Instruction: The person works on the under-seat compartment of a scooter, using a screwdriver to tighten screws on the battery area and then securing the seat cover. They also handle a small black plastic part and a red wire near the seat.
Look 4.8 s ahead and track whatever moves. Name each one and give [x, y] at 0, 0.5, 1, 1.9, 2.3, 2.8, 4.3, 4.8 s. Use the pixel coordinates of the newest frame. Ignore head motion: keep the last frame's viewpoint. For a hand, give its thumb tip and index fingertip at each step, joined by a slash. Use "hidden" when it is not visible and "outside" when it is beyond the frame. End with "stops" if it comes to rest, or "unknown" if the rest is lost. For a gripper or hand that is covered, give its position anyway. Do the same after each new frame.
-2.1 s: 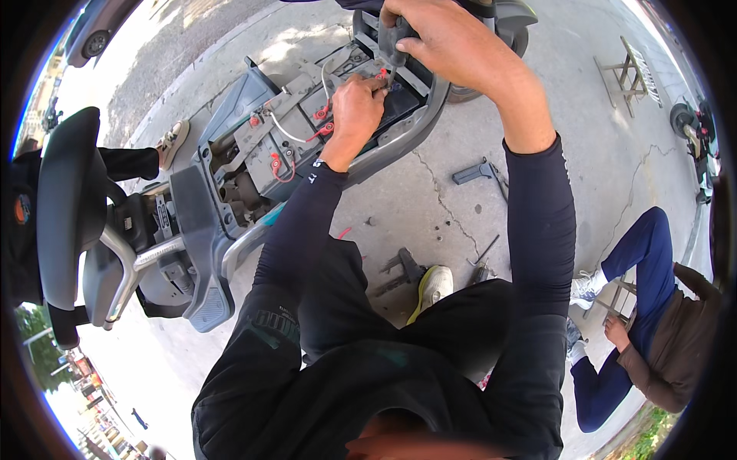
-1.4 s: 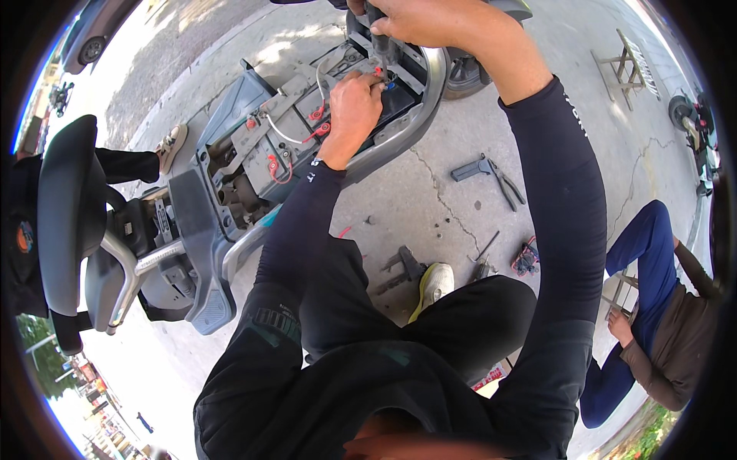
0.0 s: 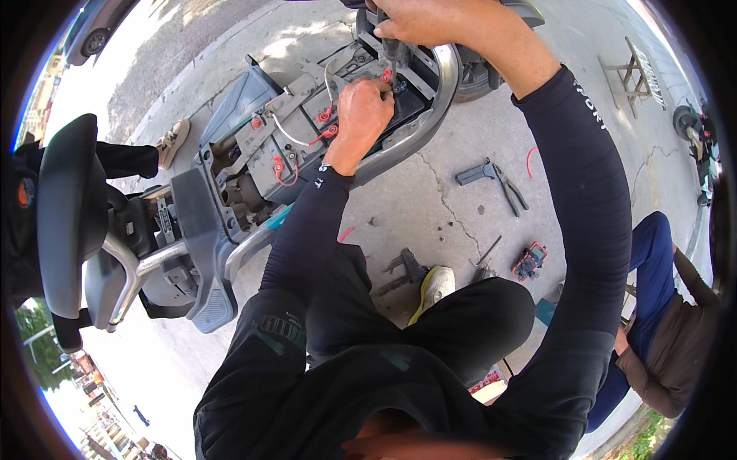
right hand: [383, 24]/[390, 1] [392, 26]/[412, 7] [386, 17]/outside [396, 15]/outside [393, 19]/outside [381, 20]/outside [399, 17]/outside [377, 32]/outside

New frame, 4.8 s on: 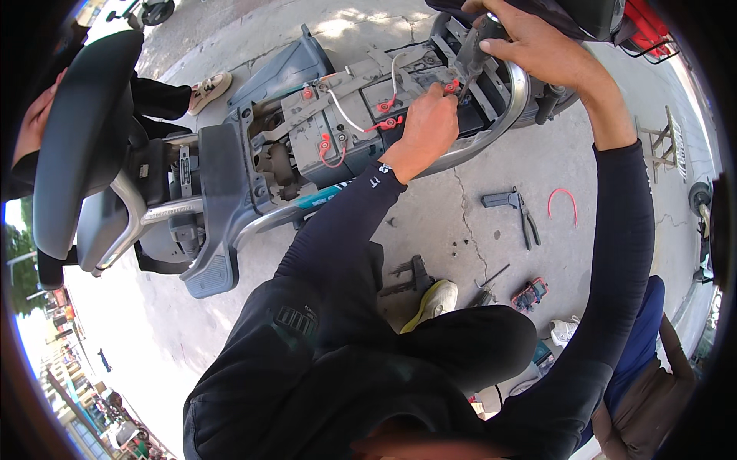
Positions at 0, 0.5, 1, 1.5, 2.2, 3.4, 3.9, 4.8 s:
black-handled screwdriver: [479, 55] [488, 59] [477, 60] [471, 65] [472, 64] [473, 63] [464, 51] [526, 113]
left hand: [450, 112]/[449, 110] [455, 110]/[453, 108] [450, 111]/[449, 105] [463, 112]/[451, 108] [461, 106]/[449, 103] [461, 108]/[447, 103] [463, 109]/[451, 103] [376, 78]/[373, 73]
right hand: [476, 47]/[477, 13] [486, 36]/[508, 20] [475, 35]/[499, 28] [462, 44]/[477, 22] [456, 34]/[476, 21] outside/[464, 22] outside/[446, 1] [489, 48]/[491, 49]

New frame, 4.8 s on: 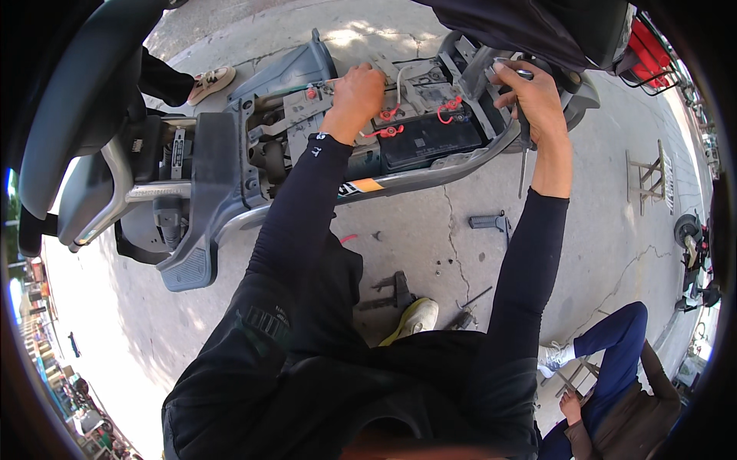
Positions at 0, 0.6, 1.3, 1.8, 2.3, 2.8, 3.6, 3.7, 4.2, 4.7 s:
black-handled screwdriver: [525, 132] [519, 134] [524, 134] [521, 134] [518, 138] [518, 140] [541, 213] [536, 234] [493, 291] [502, 288]
cross-shaped metal battery bracket: [351, 101] [361, 101] [369, 102] stops
left hand: [380, 87]/[377, 82] [375, 87]/[377, 82] [383, 99]/[384, 92] [376, 102]/[387, 94] [378, 102]/[389, 97] [380, 101]/[394, 94] [386, 94]/[385, 87] [415, 98]/[416, 85] [448, 262]/[455, 254] [434, 261]/[435, 252]
right hand: [496, 66]/[497, 68] [491, 71]/[490, 71] [497, 68]/[496, 70] [496, 71]/[494, 70] [494, 74]/[491, 72] [494, 74]/[491, 71] [547, 142]/[544, 160] [545, 187]/[544, 197] [498, 273]/[503, 274] [505, 286]/[507, 287]

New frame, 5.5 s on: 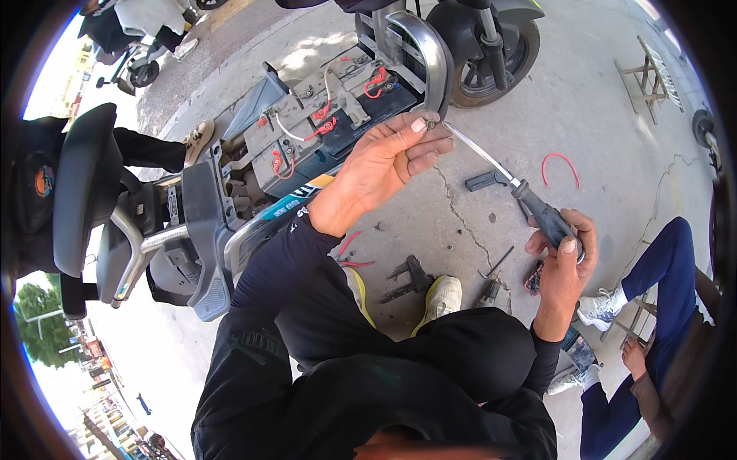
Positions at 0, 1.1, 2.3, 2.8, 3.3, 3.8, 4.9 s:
black-handled screwdriver: [527, 198] [514, 165] [368, 27] [367, 29] [362, 28] [365, 24] [386, 19]
small metal screw: [432, 122] [409, 116] [378, 65] [375, 67] hidden hidden hidden
left hand: [415, 122]/[435, 117] [412, 111]/[426, 107] [388, 73]/[391, 58] [386, 76]/[390, 61] [388, 76]/[383, 61] [387, 76]/[381, 62] [395, 71]/[391, 60]
right hand: [567, 239]/[557, 213] [546, 188]/[550, 174] [367, 7]/outside [368, 6]/outside [351, 4]/outside [344, 5]/outside outside

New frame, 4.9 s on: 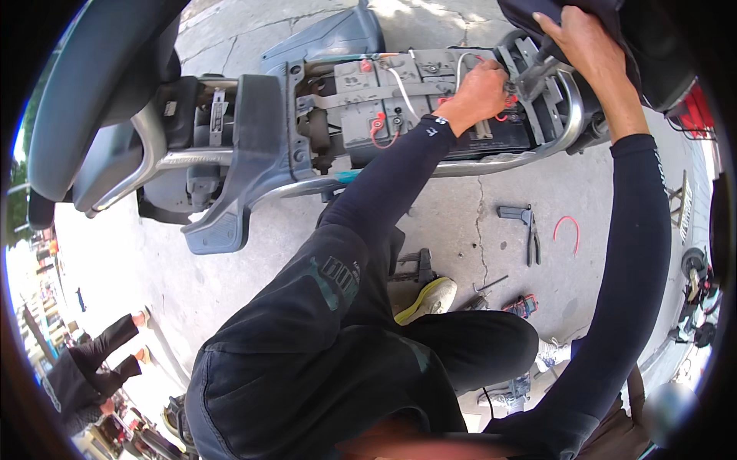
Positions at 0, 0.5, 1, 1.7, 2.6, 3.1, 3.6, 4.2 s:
left hand: [501, 93]/[502, 81] [488, 92]/[489, 83] [294, 113]/[294, 90] [293, 123]/[292, 107] [284, 125]/[283, 106] [280, 126]/[278, 107] [274, 123]/[271, 105] [281, 125]/[279, 107]
right hand: [543, 20]/[564, 14] [527, 27]/[534, 22] [535, 18]/[547, 10] [529, 20]/[557, 17] [519, 18]/[541, 23] [519, 26]/[534, 24] [515, 22]/[515, 18] [516, 10]/[527, 7]

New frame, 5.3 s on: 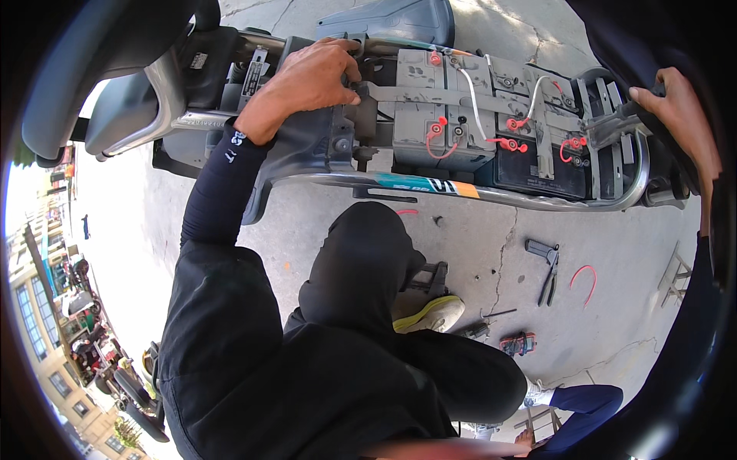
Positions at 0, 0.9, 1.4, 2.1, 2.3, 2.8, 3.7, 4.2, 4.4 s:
left hand: [350, 96]/[349, 76] [340, 88]/[338, 67] [338, 88]/[335, 68] [327, 97]/[331, 75] [337, 97]/[342, 75] [338, 99]/[341, 77] [343, 88]/[346, 58] [413, 242]/[410, 232] [427, 219]/[426, 207]

